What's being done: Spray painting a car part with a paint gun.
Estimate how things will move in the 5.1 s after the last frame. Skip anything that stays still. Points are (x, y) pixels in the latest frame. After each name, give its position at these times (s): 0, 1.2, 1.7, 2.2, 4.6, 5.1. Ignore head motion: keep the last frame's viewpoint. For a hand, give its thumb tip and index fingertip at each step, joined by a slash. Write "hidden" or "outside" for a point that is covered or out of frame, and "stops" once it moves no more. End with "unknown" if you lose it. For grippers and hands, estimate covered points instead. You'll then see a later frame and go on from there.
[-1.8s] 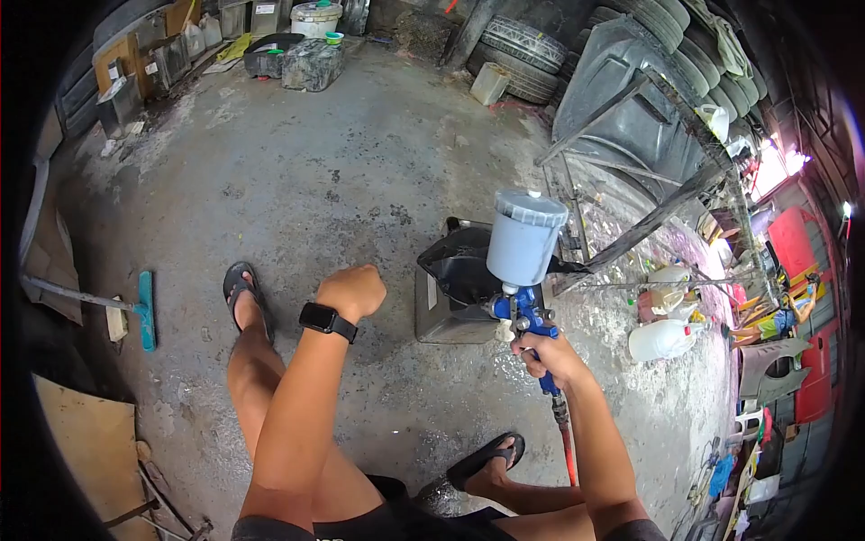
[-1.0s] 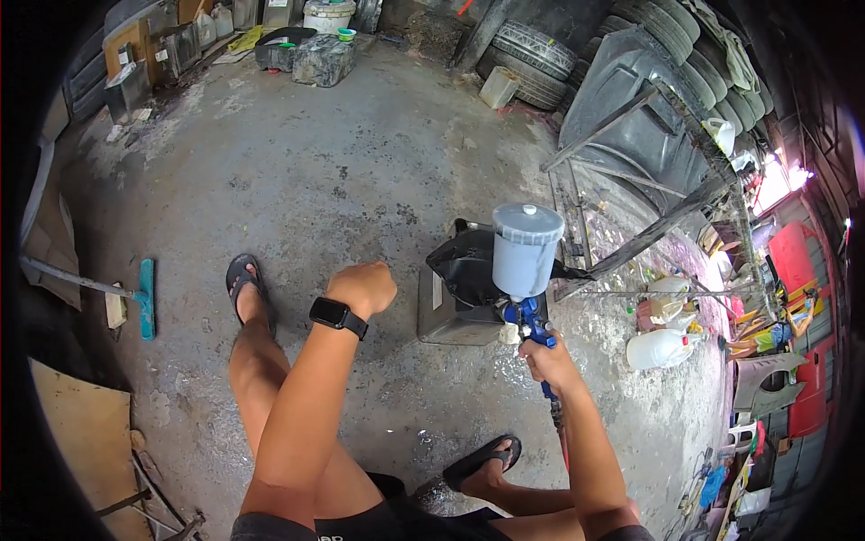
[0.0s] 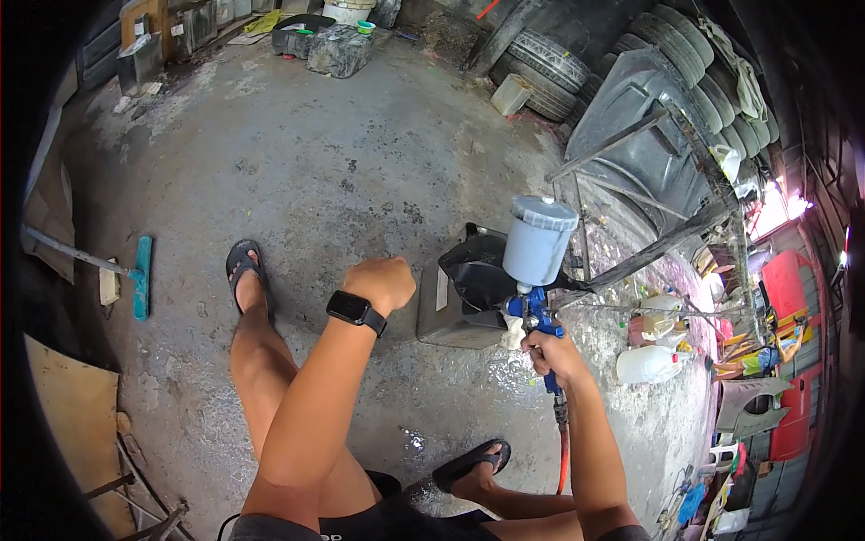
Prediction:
blue paint spray gun with gray cup: (534, 272) (525, 266) (554, 276) (632, 326) (624, 324) (628, 346)
left hand: (395, 278)/(392, 281) (406, 279)/(399, 280) (395, 279)/(386, 281) (373, 288)/(356, 288) (475, 273)/(477, 257) (466, 287)/(474, 266)
right hand: (528, 341)/(532, 343) (528, 335)/(531, 338) (543, 344)/(540, 346) (596, 383)/(581, 362) (606, 384)/(609, 372) (614, 391)/(622, 378)

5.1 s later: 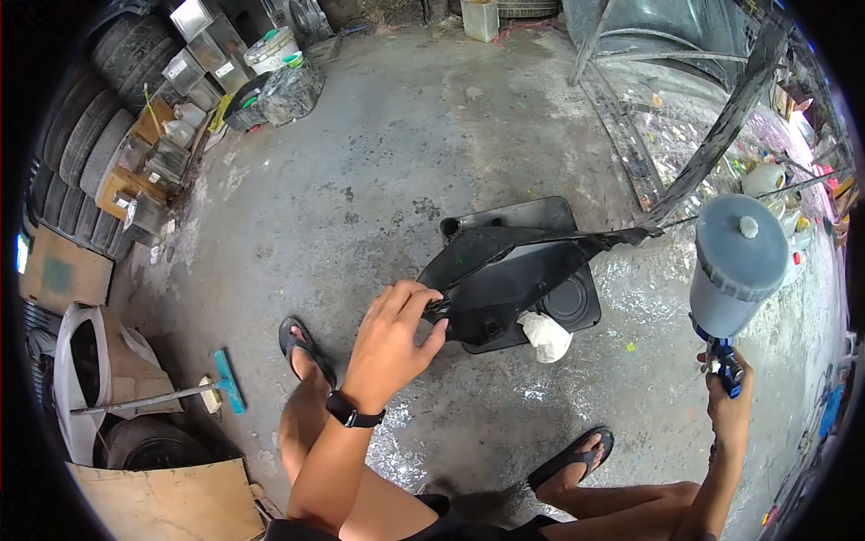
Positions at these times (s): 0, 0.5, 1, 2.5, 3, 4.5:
blue paint spray gun with gray cup: (727, 298) (721, 297) (711, 294) (694, 262) (703, 255) (762, 242)
black plastic vehicle body panel: (506, 277) (500, 283) (503, 281) (481, 265) (488, 266) (501, 271)
left hand: (438, 325)/(436, 297) (438, 330)/(436, 307) (434, 311)/(429, 302) (443, 254)/(448, 265) (447, 274)/(465, 287) (395, 386)/(407, 314)
right hand: (711, 377)/(725, 349) (707, 374)/(722, 347) (702, 375)/(717, 345) (698, 360)/(704, 335) (704, 352)/(708, 339) (735, 321)/(735, 312)

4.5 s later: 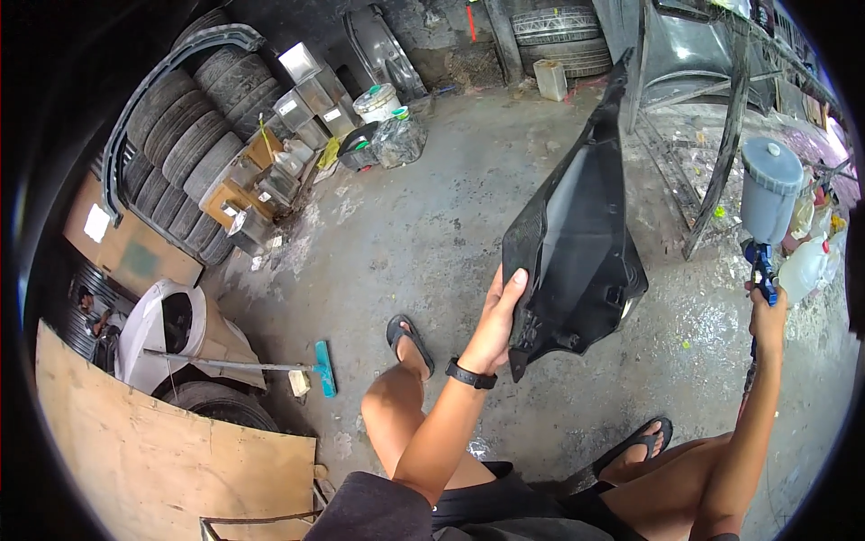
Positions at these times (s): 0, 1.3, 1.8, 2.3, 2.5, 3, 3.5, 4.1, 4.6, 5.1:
blue paint spray gun with gray cup: (766, 219) (760, 214) (764, 215) (772, 227) (756, 256) (633, 297) (616, 289) (612, 280) (595, 284) (593, 283)
black plastic vehicle body panel: (578, 250) (578, 265) (608, 269) (575, 264) (560, 257) (562, 258) (547, 251) (543, 244) (532, 253) (530, 252)
left hand: (524, 270)/(526, 252) (514, 353)/(518, 329) (510, 410)/(521, 359) (540, 336)/(534, 316) (533, 313)/(527, 299) (534, 314)/(518, 291) (526, 308)/(512, 289) (520, 307)/(508, 282) (522, 310)/(511, 287) (522, 310)/(510, 289)
right hand: (758, 289)/(758, 284) (740, 281)/(739, 274) (740, 283)/(736, 277) (733, 293)/(728, 287) (706, 332)/(701, 314) (615, 375)/(608, 360) (607, 367)/(607, 351) (605, 355)/(611, 337) (597, 358)/(604, 336) (593, 358)/(602, 336)

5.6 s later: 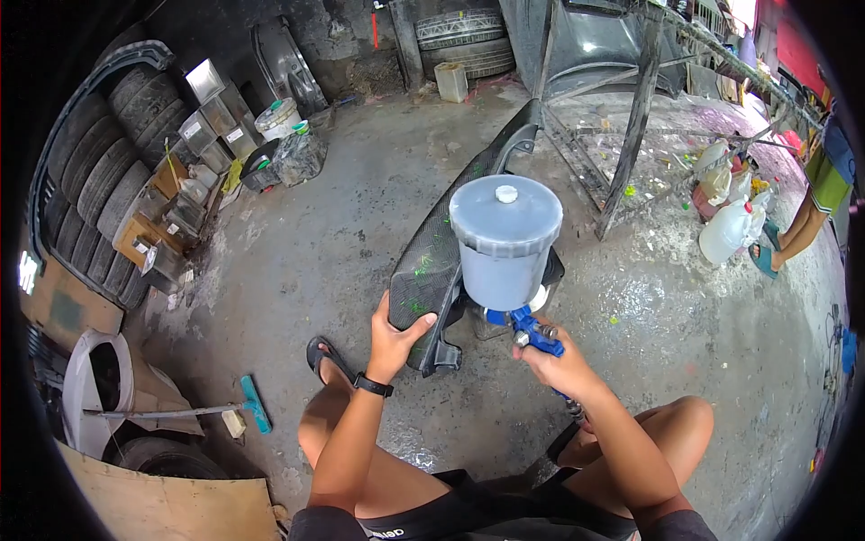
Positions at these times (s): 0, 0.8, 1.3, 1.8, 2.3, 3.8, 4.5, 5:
blue paint spray gun with gray cup: (504, 272) (629, 244) (630, 251) (635, 253) (699, 256) (662, 253) (656, 265) (644, 269)
black plastic vehicle body panel: (438, 246) (464, 254) (468, 287) (453, 298) (460, 289) (433, 289) (406, 335) (401, 330)
left hand: (433, 317)/(417, 292) (439, 314)/(410, 280) (433, 332)/(415, 295) (397, 326)/(405, 325) (412, 336)/(431, 334) (384, 340)/(378, 318) (359, 380)/(352, 344) (352, 374)/(345, 333)
right hand: (521, 349)/(524, 326) (598, 327)/(600, 335) (603, 331)/(592, 317) (608, 335)/(596, 316) (650, 322)/(643, 303) (625, 329)/(615, 319) (620, 342)/(613, 328) (611, 343)/(604, 330)

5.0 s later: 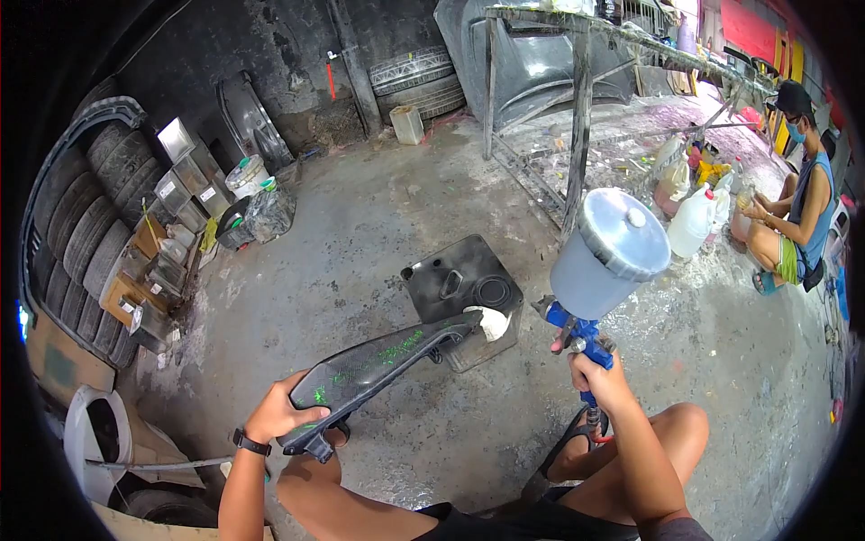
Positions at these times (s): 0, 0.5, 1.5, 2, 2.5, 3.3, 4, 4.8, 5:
blue paint spray gun with gray cup: (595, 280) (522, 321) (496, 325) (505, 315) (542, 314) (516, 315) (478, 342) (454, 341) (452, 343)
right hand: (573, 357)/(564, 346) (523, 395)/(511, 383) (503, 399)/(501, 393) (508, 388)/(509, 383) (534, 391)/(517, 378) (517, 387)/(508, 384) (496, 404)/(489, 397) (485, 404)/(490, 379) (486, 405)/(488, 382)

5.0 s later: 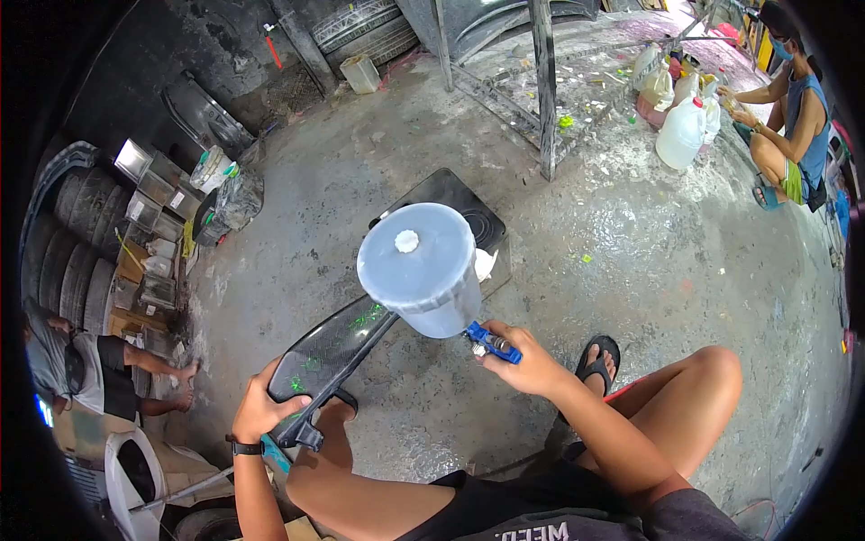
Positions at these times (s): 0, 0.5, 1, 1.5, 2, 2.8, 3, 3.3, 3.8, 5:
blue paint spray gun with gray cup: (432, 293) (434, 289) (440, 279) (489, 253) (476, 255) (457, 270) (428, 303) (424, 321) (424, 315) (443, 286)
right hand: (482, 359)/(482, 331) (479, 355)/(481, 325) (473, 355)/(475, 327) (513, 328)/(506, 322) (503, 325)/(504, 307) (486, 353)/(470, 343) (476, 374)/(461, 350) (472, 389)/(459, 373) (462, 387)/(457, 359) (471, 361)/(467, 340)

